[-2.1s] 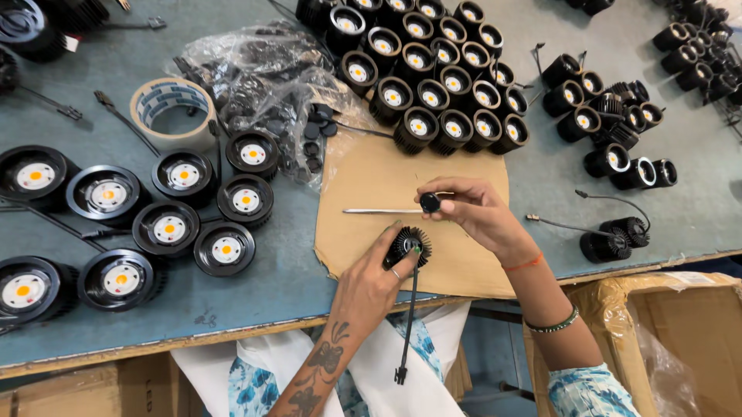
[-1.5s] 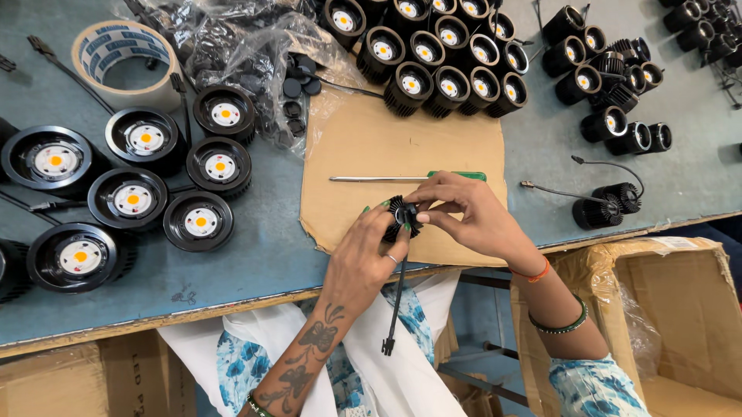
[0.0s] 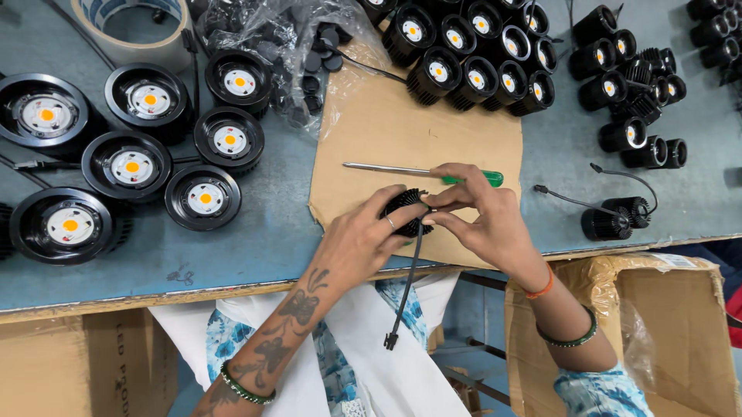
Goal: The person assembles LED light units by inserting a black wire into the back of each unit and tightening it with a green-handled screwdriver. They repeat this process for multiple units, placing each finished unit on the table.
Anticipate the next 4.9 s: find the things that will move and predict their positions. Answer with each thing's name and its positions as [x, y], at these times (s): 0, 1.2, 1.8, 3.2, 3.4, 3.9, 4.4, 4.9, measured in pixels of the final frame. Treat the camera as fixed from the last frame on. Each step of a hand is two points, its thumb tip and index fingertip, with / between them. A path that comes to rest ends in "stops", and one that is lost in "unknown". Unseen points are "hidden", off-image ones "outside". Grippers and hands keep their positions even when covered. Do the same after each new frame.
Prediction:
green-handled screwdriver: [423, 173] [628, 202] [575, 194] [554, 217] [593, 207] [596, 213] [598, 212] [532, 178]
black LED light unit with wire: [408, 213] [423, 213] [414, 214] [414, 219] [413, 220] [413, 220] [413, 218] [408, 216]
left hand: [403, 241]/[420, 206] [410, 228]/[424, 212] [417, 222]/[429, 200] [420, 227]/[431, 205] [421, 225]/[433, 203] [422, 225]/[431, 202] [420, 228]/[433, 202] [409, 239]/[417, 153]
right hand: [426, 220]/[437, 174] [580, 195]/[527, 216] [511, 196]/[483, 216] [544, 216]/[506, 235] [530, 200]/[498, 227] [526, 207]/[497, 232] [524, 194]/[498, 224] [456, 177]/[456, 209]

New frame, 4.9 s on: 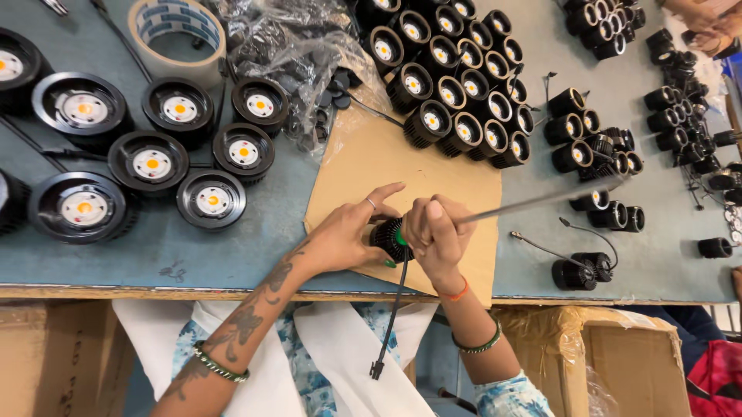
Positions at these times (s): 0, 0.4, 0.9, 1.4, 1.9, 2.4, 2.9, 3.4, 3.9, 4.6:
green-handled screwdriver: [499, 212] [523, 186] [432, 185] [432, 194] [428, 199] [410, 204] [394, 208] [428, 231] [422, 229] [479, 212]
black LED light unit with wire: [390, 239] [397, 238] [397, 233] [373, 191] outside outside outside outside stops
black LED light unit with wire: [563, 129] [563, 129] [563, 129] [563, 129] [563, 129] [563, 129] [563, 129] [563, 129] [574, 102] [438, 145]
left hand: [387, 263]/[401, 185] [386, 265]/[408, 213] [392, 259]/[408, 216] [373, 199]/[357, 159] outside outside outside [541, 135]/[571, 107] [569, 118]/[581, 81] [415, 124]/[437, 137]
right hand: [435, 206]/[433, 236] [500, 185]/[485, 209] [435, 201]/[442, 209] [427, 205]/[434, 213] [409, 212]/[419, 205] [377, 220]/[384, 221] [384, 219]/[392, 215] [378, 206]/[383, 211] [376, 197]/[382, 200] [449, 215]/[468, 188]

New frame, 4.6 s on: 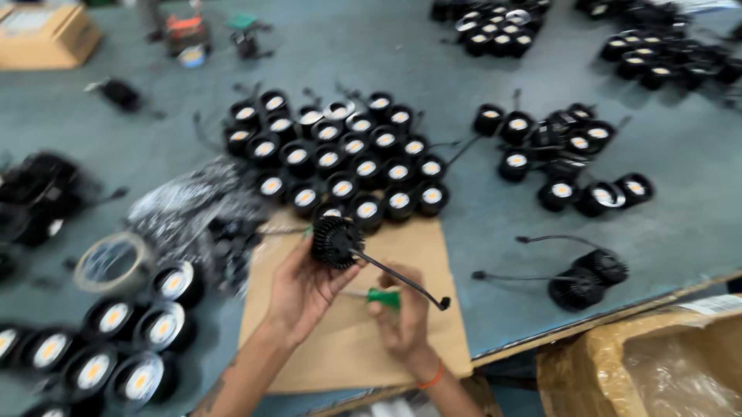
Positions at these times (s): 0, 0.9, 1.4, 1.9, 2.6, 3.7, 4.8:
black LED light unit with wire: [336, 241] [316, 349] [318, 345] [324, 343] [326, 337] [329, 339] [326, 344]
left hand: [308, 234]/[341, 231] [336, 367]/[310, 318] [330, 365]/[316, 317] [334, 368]/[335, 343] [339, 364]/[335, 341] [342, 363]/[337, 339] [339, 371]/[336, 344]
right hand: [371, 300]/[386, 264] [325, 327]/[325, 318] [340, 387]/[334, 378] [345, 394]/[337, 386] [243, 223]/[236, 200] [310, 258]/[295, 253] [390, 322]/[384, 311]

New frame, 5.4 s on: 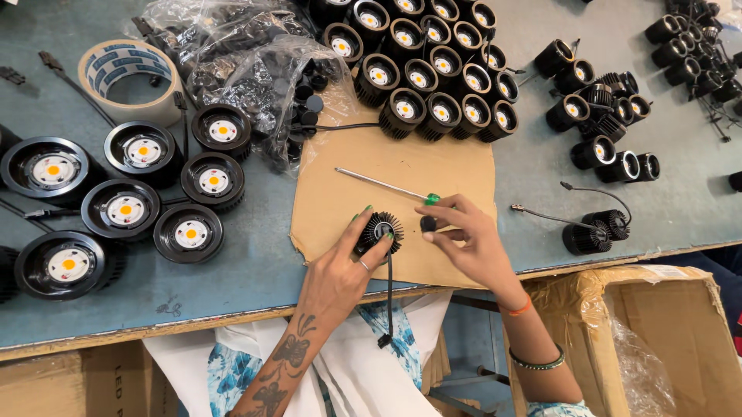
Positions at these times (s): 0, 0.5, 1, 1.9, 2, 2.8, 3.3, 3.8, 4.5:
green-handled screwdriver: [403, 191] [403, 191] [403, 191] [403, 191] [403, 191] [403, 191] [403, 191] [409, 192] [553, 213]
small round black cap: [428, 224] [407, 223] [402, 226] [397, 229] [397, 230] [398, 233] [397, 236] [389, 231] [386, 229]
left hand: [376, 259]/[388, 237] [376, 258]/[394, 237] [384, 259]/[397, 238] [390, 259]/[397, 239] [388, 261]/[398, 238] [387, 264]/[381, 231] [384, 263]/[383, 216] [381, 261]/[384, 233] [383, 260]/[381, 233]
right hand: [428, 238]/[419, 212] [413, 233]/[406, 212] [410, 230]/[400, 213] [402, 240]/[389, 218] [402, 238]/[390, 217] [404, 240]/[396, 222] [399, 241]/[396, 223] [425, 210]/[433, 193] [533, 191]/[506, 237]

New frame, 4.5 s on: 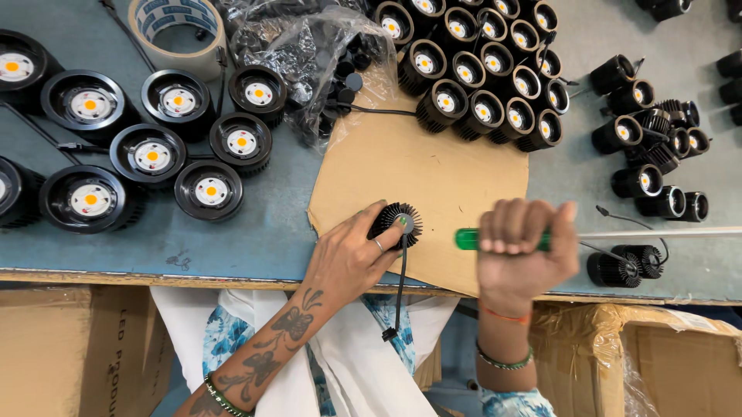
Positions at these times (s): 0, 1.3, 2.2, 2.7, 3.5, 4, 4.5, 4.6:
green-handled screwdriver: [586, 235] [540, 230] [631, 294] [602, 228] [579, 170] [567, 194] [566, 204] [560, 207]
black LED light unit with wire: [397, 226] [399, 227] [401, 227] [395, 224] [398, 222] [335, 205] [306, 154] [303, 151]
left hand: [396, 254]/[399, 226] [401, 238]/[411, 214] [400, 236]/[408, 213] [397, 245]/[409, 192] [396, 256]/[414, 211] [330, 195]/[328, 183] [309, 158]/[283, 119] [298, 146]/[277, 120]
right hand: [569, 208]/[529, 252] [481, 216]/[475, 245] [590, 244]/[551, 269] [555, 201]/[524, 237] [525, 166]/[516, 204] [514, 182]/[501, 211] [510, 189]/[497, 218] [510, 191]/[496, 220]

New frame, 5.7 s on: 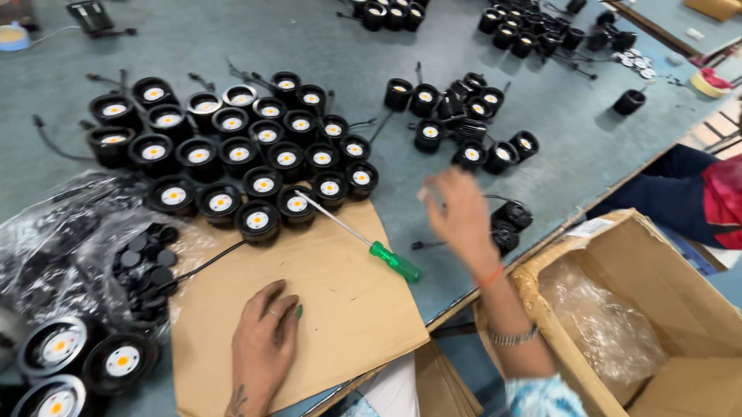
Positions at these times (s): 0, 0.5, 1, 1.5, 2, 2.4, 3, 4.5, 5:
black LED light unit with wire: [468, 156] [469, 152] [498, 111] [307, 305] [292, 360] [278, 345] [287, 353] [274, 348] [278, 341]
left hand: [296, 312]/[293, 299] [295, 308]/[294, 297] [300, 304]/[298, 293] [309, 351]/[265, 301] [292, 396]/[261, 348] [305, 358]/[245, 323] [306, 379]/[259, 317] [283, 370]/[279, 343] [288, 363]/[283, 340]
right hand: [427, 197]/[429, 183] [454, 164]/[464, 131] [534, 98]/[487, 97] [326, 268]/[294, 292] [295, 309]/[279, 337] [310, 332]/[288, 314] [293, 326]/[291, 316] [225, 272]/[210, 268] [203, 257]/[185, 232]

